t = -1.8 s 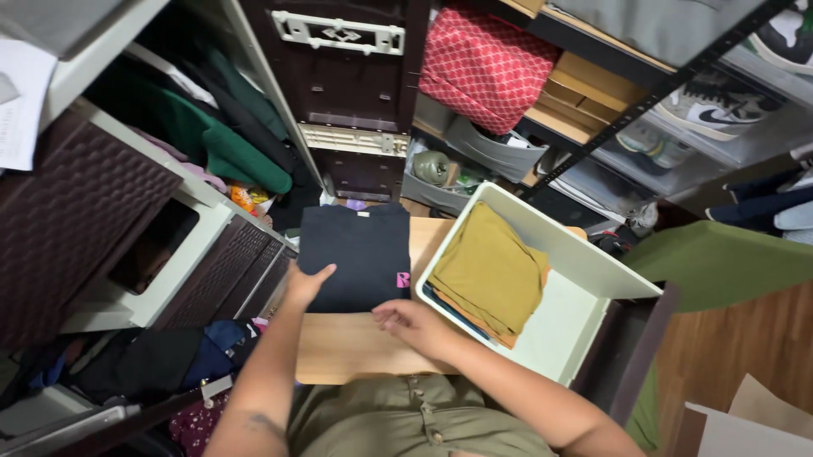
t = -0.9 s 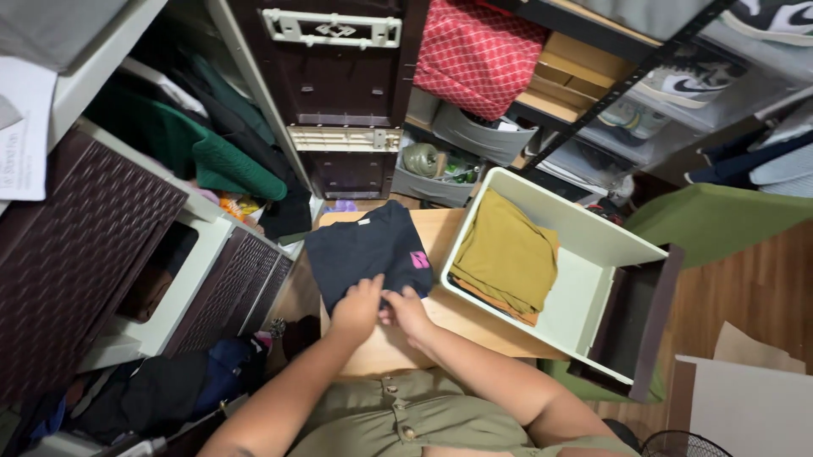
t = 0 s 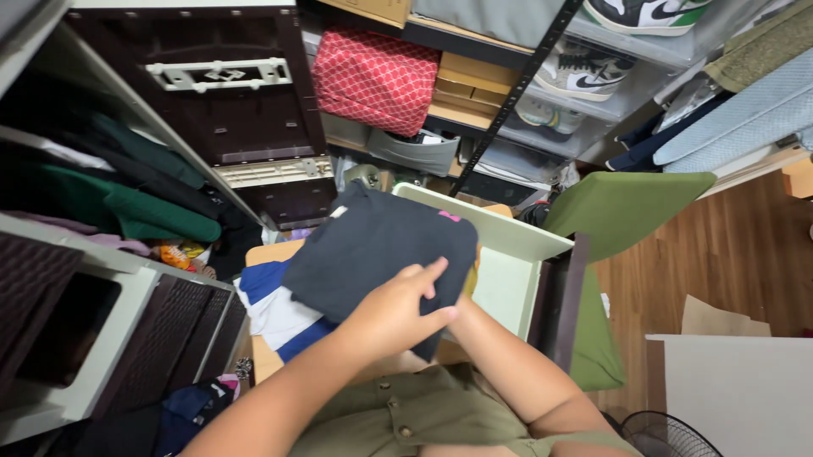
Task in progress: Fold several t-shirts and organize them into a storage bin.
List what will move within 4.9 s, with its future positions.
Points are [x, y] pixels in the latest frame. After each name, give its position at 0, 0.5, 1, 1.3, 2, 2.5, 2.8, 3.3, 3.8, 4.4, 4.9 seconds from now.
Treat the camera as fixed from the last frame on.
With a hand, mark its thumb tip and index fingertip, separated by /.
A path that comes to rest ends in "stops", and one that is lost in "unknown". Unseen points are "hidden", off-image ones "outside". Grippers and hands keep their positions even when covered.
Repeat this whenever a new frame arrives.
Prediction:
dark navy t-shirt with pink logo: [381, 258] [436, 266] stops
blue and white t-shirt: [280, 311] [280, 311] [280, 311] [280, 311] [296, 296] [298, 299] [300, 295] [286, 269] [300, 294] [312, 356] [381, 321]
white folded t-shirt: hidden hidden hidden hidden hidden hidden hidden [323, 307] [351, 267] [304, 310] [453, 307]
left hand: [450, 319]/[443, 262] [399, 282]/[405, 263] [394, 271]/[398, 248] [333, 255]/[337, 241] [307, 315]/[315, 288] [300, 311]/[305, 288] [336, 346]/[331, 304] [268, 276]/[275, 251] [329, 327]/[335, 302] [290, 308]/[270, 284] [368, 259]/[405, 267]
right hand: [420, 243]/[388, 231] [478, 252]/[458, 251] [444, 314]/[443, 274] [439, 305]/[438, 267] [367, 363]/[352, 350] [339, 317]/[348, 327] [349, 319]/[345, 326] [347, 317]/[345, 324] [348, 310]/[331, 321] [317, 313]/[319, 298] [485, 278]/[456, 275]

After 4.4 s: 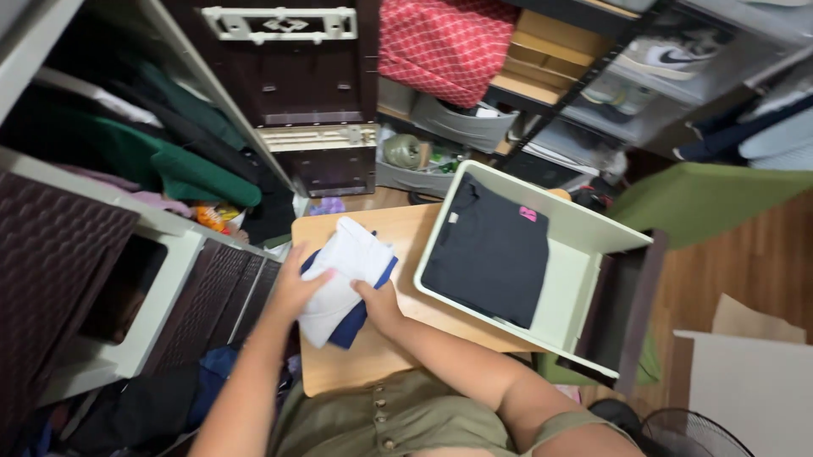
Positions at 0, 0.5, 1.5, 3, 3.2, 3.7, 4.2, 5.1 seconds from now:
dark navy t-shirt with pink logo: [489, 254] [489, 254] [489, 254] [480, 256] [488, 258] [540, 238] [545, 288] [562, 305]
blue and white t-shirt: [349, 324] [435, 300] [559, 267] [555, 265] [555, 265] hidden hidden hidden
white folded t-shirt: [343, 277] [510, 294] [576, 303] [582, 298] [582, 298] [582, 298] hidden hidden
left hand: [329, 273]/[310, 246] [425, 233]/[458, 245] [554, 281]/[538, 254] [511, 292]/[506, 261] [496, 277]/[495, 254] [478, 221]/[494, 228] [526, 274]/[527, 259] [549, 302]/[562, 271]
right hand: [356, 282]/[359, 267] [549, 268]/[512, 261] [606, 301]/[629, 278] [510, 273]/[517, 271] [516, 266]/[510, 257] [612, 246]/[593, 216] [597, 304]/[603, 284] [564, 323]/[566, 319]

